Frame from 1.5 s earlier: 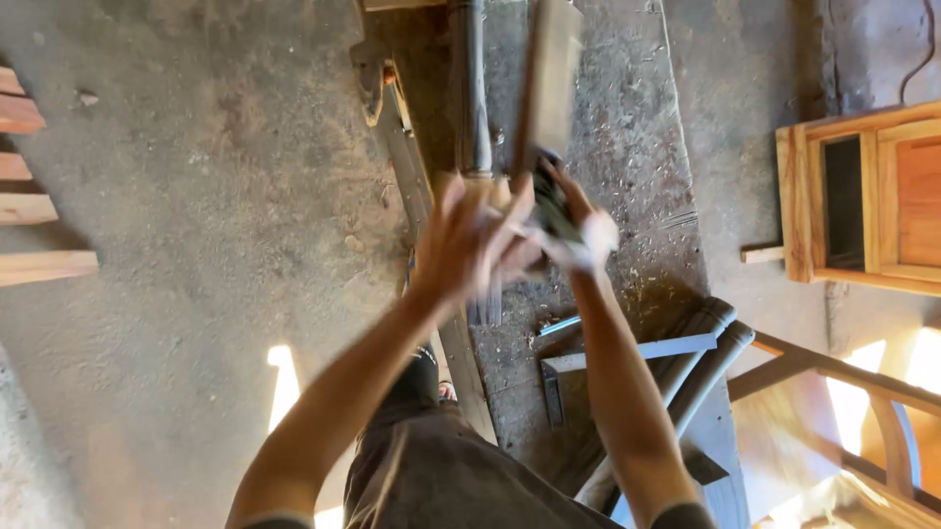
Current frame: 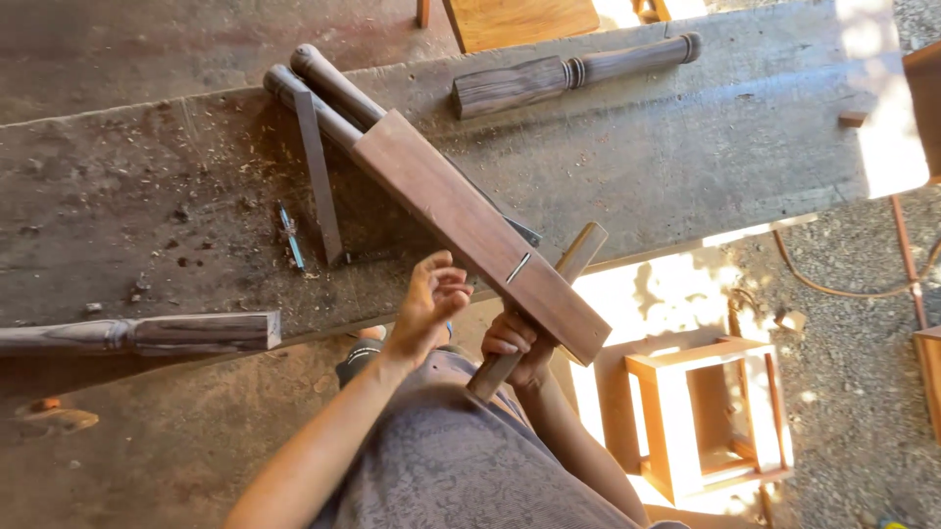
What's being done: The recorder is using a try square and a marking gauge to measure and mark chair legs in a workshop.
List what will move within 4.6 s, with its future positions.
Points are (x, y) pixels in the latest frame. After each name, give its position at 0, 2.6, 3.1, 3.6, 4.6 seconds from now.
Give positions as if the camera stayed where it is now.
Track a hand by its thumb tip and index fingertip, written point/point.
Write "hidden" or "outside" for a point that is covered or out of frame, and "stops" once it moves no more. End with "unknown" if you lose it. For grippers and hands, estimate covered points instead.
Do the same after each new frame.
wooden hand plane with cross handle: (482, 235) (578, 212) (589, 226) (581, 239) (595, 262)
left hand: (471, 305)/(457, 272) (542, 187)/(596, 214) (553, 202)/(602, 226) (551, 211)/(603, 238) (569, 231)/(611, 261)

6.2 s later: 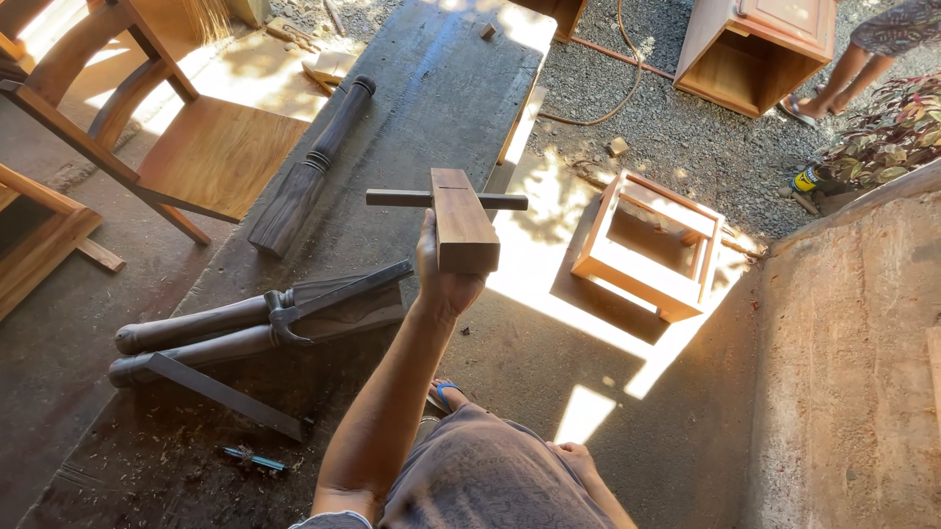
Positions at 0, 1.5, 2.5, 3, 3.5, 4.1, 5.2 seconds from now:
wooden hand plane with cross handle: (462, 217) (453, 219) (437, 221) (441, 221) (437, 229) (418, 252) (442, 325)
left hand: (426, 218)/(468, 205) (419, 223)/(459, 209) (403, 225)/(443, 211) (405, 225)/(443, 213) (401, 242)/(452, 232) (380, 300)/(440, 303) (396, 399)/(423, 384)
right hand: (549, 441)/(550, 454) (571, 470)/(570, 472) (542, 445)/(544, 454) (546, 445)/(547, 455) (549, 451)/(549, 460) (546, 447)/(552, 455) (464, 289)/(468, 292)

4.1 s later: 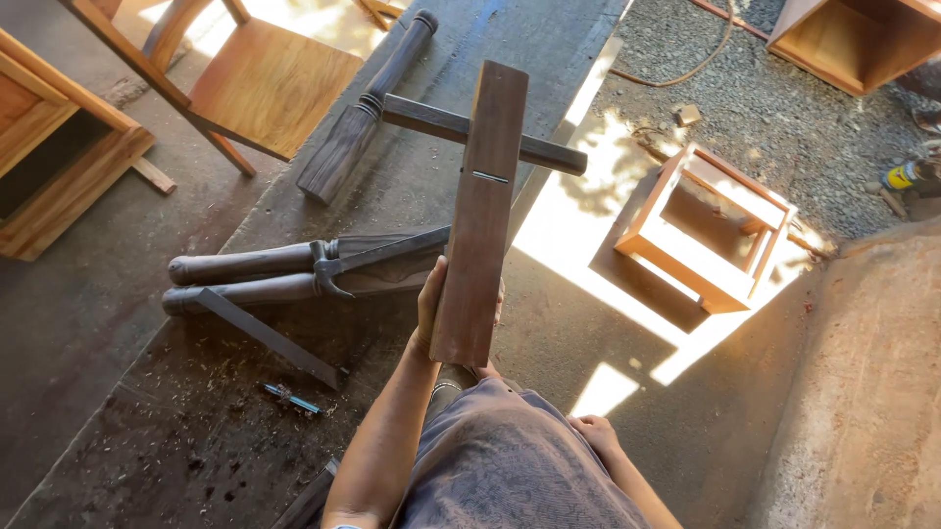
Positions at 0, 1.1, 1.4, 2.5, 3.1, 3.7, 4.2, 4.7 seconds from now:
wooden hand plane with cross handle: (482, 210) (487, 287) (408, 345) (423, 231) (430, 223) (428, 226) (434, 221) (468, 206)
left hand: (436, 256)/(497, 269) (435, 354)/(462, 342) (360, 400)/(406, 387) (395, 242)/(437, 223) (398, 232)/(439, 208) (394, 235)/(436, 213) (402, 230)/(443, 208) (434, 209)/(476, 191)
right hand: (569, 417)/(573, 425) (516, 250)/(520, 254) (446, 302)/(451, 298) (460, 290)/(460, 231) (465, 266)/(465, 221) (460, 270)/(461, 225) (468, 277)/(468, 224) (499, 257)/(502, 208)

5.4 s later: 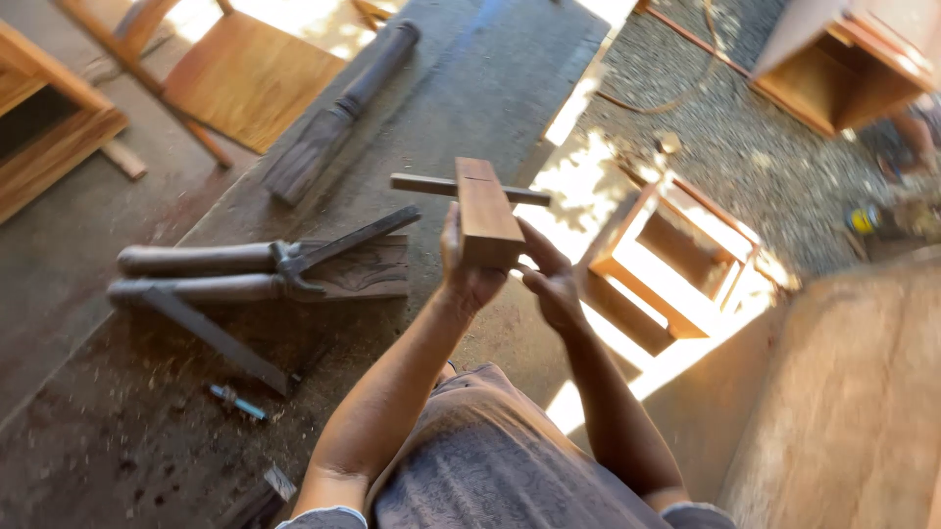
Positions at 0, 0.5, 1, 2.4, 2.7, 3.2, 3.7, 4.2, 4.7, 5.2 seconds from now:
wooden hand plane with cross handle: (485, 209) (511, 288) hidden (471, 203) stops
metal try square: (223, 344) (223, 344) (223, 344) (223, 344) (253, 367) (273, 435) (252, 465) (254, 475) (255, 470) (269, 482)
turned dark wooden chair leg: (260, 503) (260, 503) (260, 503) (260, 503) (260, 503) outside outside outside outside outside
left hand: (453, 210)/(501, 202) (449, 300)/(472, 283) outside outside outside outside outside outside outside outside
right hand: (531, 274)/(528, 226) (550, 298)/(561, 307) unknown

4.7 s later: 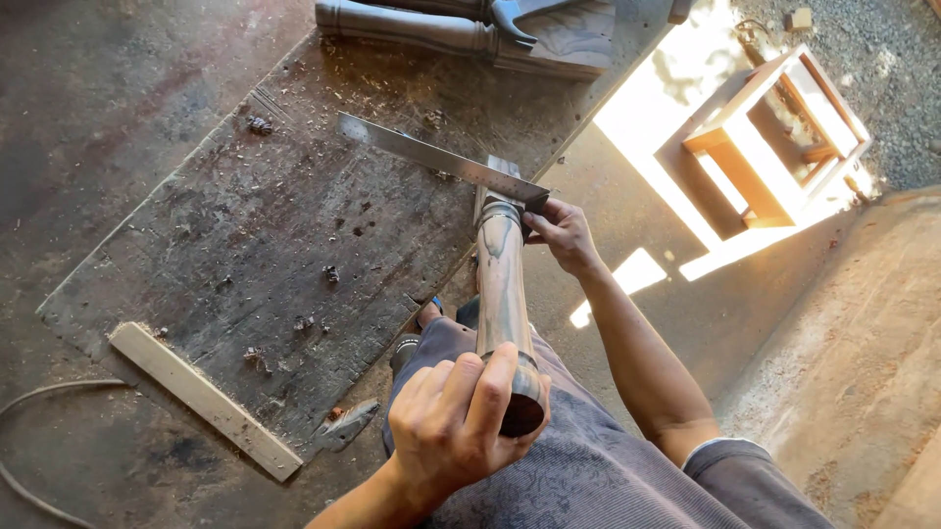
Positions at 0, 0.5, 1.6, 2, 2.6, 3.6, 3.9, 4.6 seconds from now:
metal try square: (456, 165) (467, 181) (464, 176) (523, 86) (479, 102) (514, 150) (520, 189) (505, 175)
turned dark wooden chair leg: (501, 264) (511, 264) (447, 282) (479, 274) (507, 274) (347, 225) (349, 240) (366, 264)
left hand: (540, 381)/(508, 344) (505, 406)/(543, 376) (454, 272)/(471, 289) (480, 276)/(482, 237) (501, 285)/(482, 234) (371, 261)/(291, 221) (367, 275)/(294, 247) (324, 280)/(368, 272)
right hand: (528, 214)/(521, 208) (543, 212)/(537, 208) (532, 225)/(525, 220) (580, 152)/(575, 147) (559, 141)/(553, 135) (573, 202)/(568, 197) (579, 236)/(574, 234) (567, 223)/(564, 222)

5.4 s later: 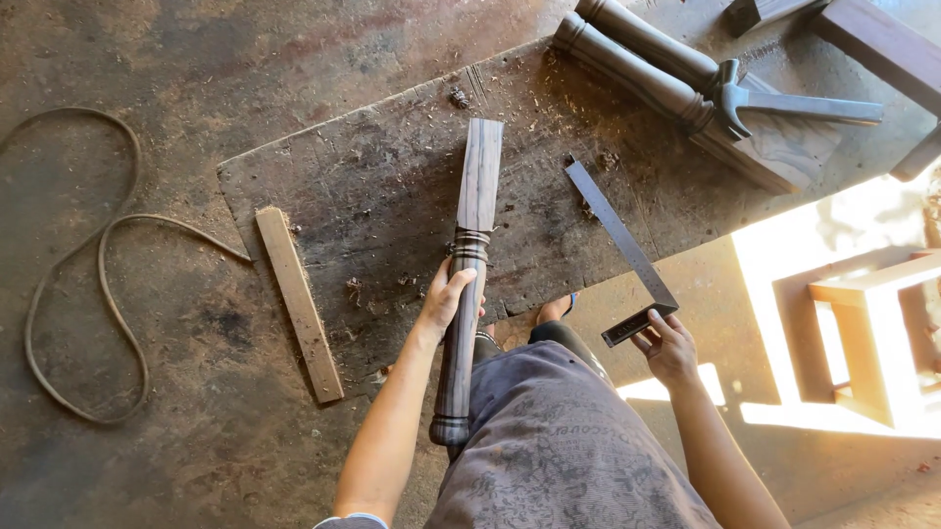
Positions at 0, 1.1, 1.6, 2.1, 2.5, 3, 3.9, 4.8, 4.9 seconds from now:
metal try square: (628, 247) (503, 148) (554, 105) (550, 101) (594, 33) (552, 65) (609, 46) (554, 103) (563, 96)
turned dark wooden chair leg: (468, 264) (552, 275) (577, 316) (572, 315) (512, 275) (562, 299) (628, 299) (592, 292) (596, 303)
left hand: (471, 270)/(468, 255) (520, 247)/(578, 295) (544, 299)/(596, 319) (538, 301)/(590, 319) (475, 265)/(528, 294) (519, 286)/(584, 316) (588, 263)/(655, 290) (552, 259)/(623, 300) (554, 274)/(624, 312)
right hand: (655, 312)/(652, 310) (593, 205)/(587, 197) (634, 165)/(628, 161) (629, 156)/(622, 151) (658, 138)/(655, 132) (640, 120)/(635, 118) (693, 114)/(689, 115) (645, 165)/(640, 159) (650, 157)/(644, 151)

